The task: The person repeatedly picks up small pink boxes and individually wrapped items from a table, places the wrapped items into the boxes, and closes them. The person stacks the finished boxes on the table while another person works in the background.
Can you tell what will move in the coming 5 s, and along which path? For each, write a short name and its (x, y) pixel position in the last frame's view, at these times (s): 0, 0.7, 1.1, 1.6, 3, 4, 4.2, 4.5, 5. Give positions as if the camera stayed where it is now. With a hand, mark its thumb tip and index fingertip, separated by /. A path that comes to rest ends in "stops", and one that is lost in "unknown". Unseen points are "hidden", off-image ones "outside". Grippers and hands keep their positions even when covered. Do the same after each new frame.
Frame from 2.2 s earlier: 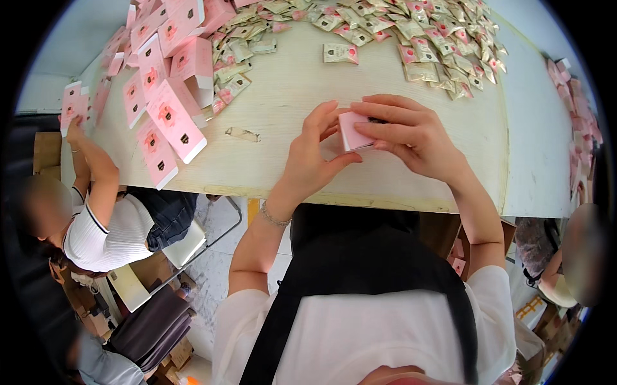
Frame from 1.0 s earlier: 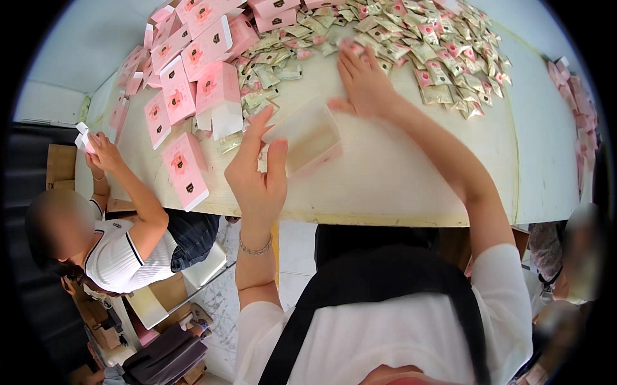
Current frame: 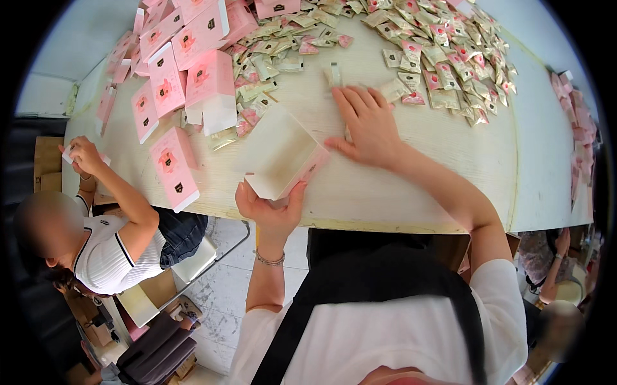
small pink box: (284, 156) (305, 173) (362, 159) (398, 152) (392, 161) (395, 159) (412, 164) (506, 266) hidden
small pink box: (210, 84) (210, 84) (210, 84) (210, 84) (210, 84) (216, 89) (219, 81) (326, 126) (351, 137)
handful of gold wrapped sachets: (361, 104) (381, 144) (403, 149) (402, 161) hidden hidden hidden hidden hidden
handful of gold wrapped sachets: hidden hidden hidden hidden hidden hidden hidden (420, 98) (395, 105)
left hand: (303, 185)/(255, 167) (314, 191)/(271, 182) (389, 186)/(377, 158) (389, 188)/(384, 160) (389, 185)/(361, 156) (208, 112)/(209, 98) (201, 97)/(204, 84) (311, 109)/(324, 64) (318, 138)/(299, 118)
right hand: (329, 142)/(338, 91) (365, 159)/(373, 149) (375, 196)/(391, 160) (432, 143)/(426, 100) (415, 174)/(409, 160) (414, 182)/(386, 174) (425, 188)/(406, 176) (508, 267)/(519, 257) (379, 125)/(380, 97)

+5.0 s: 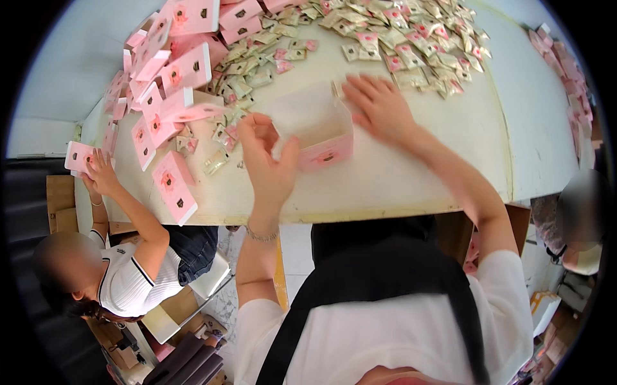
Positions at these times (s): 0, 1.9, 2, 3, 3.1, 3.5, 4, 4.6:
small pink box: (318, 133) (369, 135) (367, 138) (407, 156) (438, 157) hidden hidden hidden
small pink box: hidden (205, 141) (205, 141) (205, 141) (205, 141) (244, 110) (275, 164) (301, 177)
handful of gold wrapped sachets: (355, 94) (370, 140) (368, 146) hidden hidden hidden hidden hidden
left hand: (290, 139)/(270, 124) (348, 163)/(340, 137) (347, 158)/(345, 132) (289, 146)/(280, 113) (231, 150)/(217, 114) (249, 134)/(209, 83) (334, 190)/(268, 154) (320, 189)/(275, 172)
right hand: (355, 118)/(350, 91) (387, 120)/(372, 83) (371, 136)/(348, 106) (410, 175)/(398, 160) (447, 183)/(442, 165) (484, 171)/(488, 153) (330, 117)/(325, 98) (327, 125)/(315, 90)

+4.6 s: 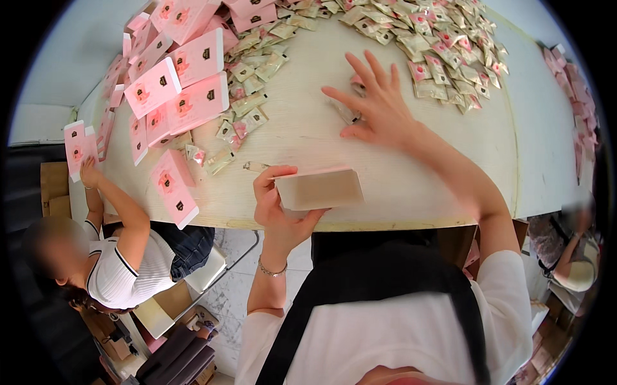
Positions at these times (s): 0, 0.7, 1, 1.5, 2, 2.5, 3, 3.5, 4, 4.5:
small pink box: (318, 189) (369, 158) (387, 153) (400, 165) (390, 176) (380, 173) (458, 178) hidden hidden hidden
small pink box: (198, 58) (198, 58) (198, 58) (198, 58) (198, 58) (198, 58) (192, 55) (300, 139) (304, 169) (297, 175)
handful of gold wrapped sachets: (353, 100) (394, 144) (380, 160) (391, 167) hidden hidden hidden hidden hidden hidden
handful of gold wrapped sachets: hidden hidden hidden hidden hidden hidden hidden (442, 83) (381, 116) (309, 76)
left hand: (332, 197)/(288, 180) (387, 174)/(374, 162) (384, 176)/(361, 159) (376, 187)/(371, 162) (378, 187)/(343, 165) (377, 185)/(343, 163) (205, 62)/(186, 44) (226, 121)/(232, 109) (320, 188)/(280, 173) (319, 194)/(276, 186)
right hand: (340, 128)/(331, 91) (361, 173)/(380, 156) (377, 186)/(375, 166) (401, 170)/(380, 130) (397, 185)/(385, 163) (401, 177)/(383, 160) (466, 194)/(464, 176) (435, 113)/(444, 84) (364, 140)/(359, 98) (309, 92)/(292, 71)

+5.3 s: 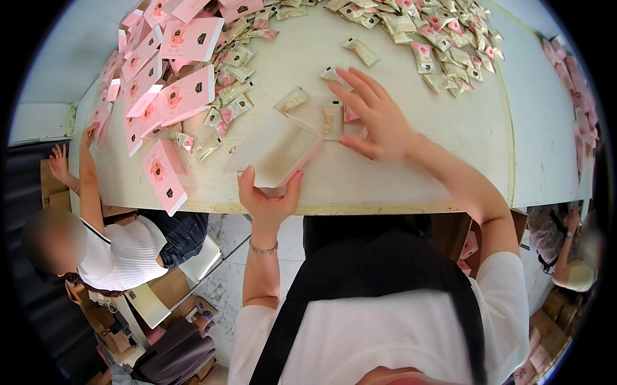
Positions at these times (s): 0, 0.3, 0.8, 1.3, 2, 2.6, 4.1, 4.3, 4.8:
small pink box: (278, 150) (266, 165) (268, 159) (360, 129) (379, 145) (364, 156) hidden hidden hidden
small pink box: (191, 39) (191, 39) (191, 39) (191, 39) (191, 39) (191, 39) (253, 161) (245, 153) (234, 152)
handful of gold wrapped sachets: (339, 111) (349, 132) (345, 120) (376, 121) (378, 149) hidden hidden hidden hidden
handful of gold wrapped sachets: hidden hidden hidden hidden hidden hidden (365, 49) (317, 68) (329, 107)
left hand: (295, 174)/(246, 166) (290, 180)/(237, 178) (290, 178)/(239, 174) (372, 166)/(355, 150) (367, 173)/(359, 148) (358, 175)/(324, 155) (266, 201)/(235, 151) (274, 178)/(219, 155) (261, 176)/(210, 167)
right hand: (341, 136)/(328, 86) (343, 164)/(320, 116) (341, 149)/(339, 131) (344, 146)/(361, 122) (409, 138)/(393, 89) (378, 174)/(370, 150) (346, 91)/(353, 46) (305, 99)/(299, 58) (318, 123)/(315, 113)

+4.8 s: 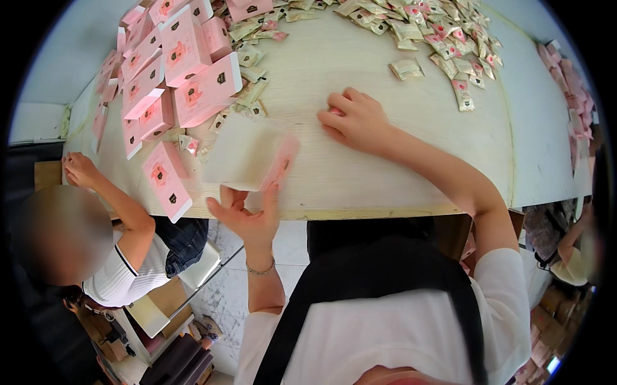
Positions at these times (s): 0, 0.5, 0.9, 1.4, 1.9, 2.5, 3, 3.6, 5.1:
small pink box: (255, 156) (371, 116) (385, 133) (396, 141) (388, 152) (398, 158) (524, 226) hidden hidden
small pink box: hidden hidden hidden (328, 58) (328, 58) (328, 58) (317, 83) (313, 127) (296, 169)
handful of gold wrapped sachets: (339, 112) (391, 107) (384, 141) (399, 146) hidden hidden hidden hidden hidden
left hand: (274, 181)/(221, 172) (368, 161)/(340, 123) (374, 167)/(343, 131) (368, 169)/(366, 135) (371, 166)/(343, 142) (337, 141)/(352, 81) (312, 116)/(303, 71) (331, 161)/(243, 118) (311, 182)/(256, 186)
right hand: (328, 128)/(325, 117) (365, 148)/(368, 111) (391, 170)/(406, 122) (420, 137)/(397, 84) (391, 177)/(385, 148) (410, 174)/(395, 156) (534, 220)/(536, 222) (511, 178)/(521, 166) (374, 63)/(364, 38)

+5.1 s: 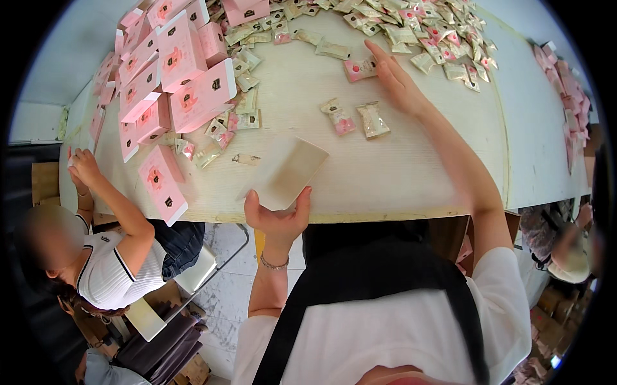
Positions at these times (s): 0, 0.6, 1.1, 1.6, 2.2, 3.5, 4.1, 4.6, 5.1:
small pink box: (289, 173) (288, 170) (337, 119) (371, 138) (373, 154) (501, 251) hidden hidden hidden
small pink box: (202, 96) (202, 96) (202, 96) (202, 96) (202, 96) (245, 103) (285, 144) (293, 169) (311, 147)
handful of gold wrapped sachets: (355, 96) (342, 110) (361, 117) (370, 145) hidden hidden hidden hidden hidden
handful of gold wrapped sachets: hidden hidden hidden hidden hidden hidden (384, 102) (311, 60) (367, 97)
left hand: (305, 187)/(251, 190) (303, 185)/(248, 187) (361, 166)/(323, 135) (365, 169)/(340, 138) (355, 164)/(323, 134) (228, 120)/(221, 106) (300, 164)/(256, 150) (305, 185)/(271, 183) (320, 176)/(294, 162)
right hand: (368, 68)/(358, 43) (340, 129)/(328, 110) (347, 150)/(343, 134) (425, 142)/(438, 106) (375, 175)/(365, 152) (516, 225)/(521, 216) (371, 108)/(359, 90) (305, 77)/(293, 62) (354, 102)/(357, 96)

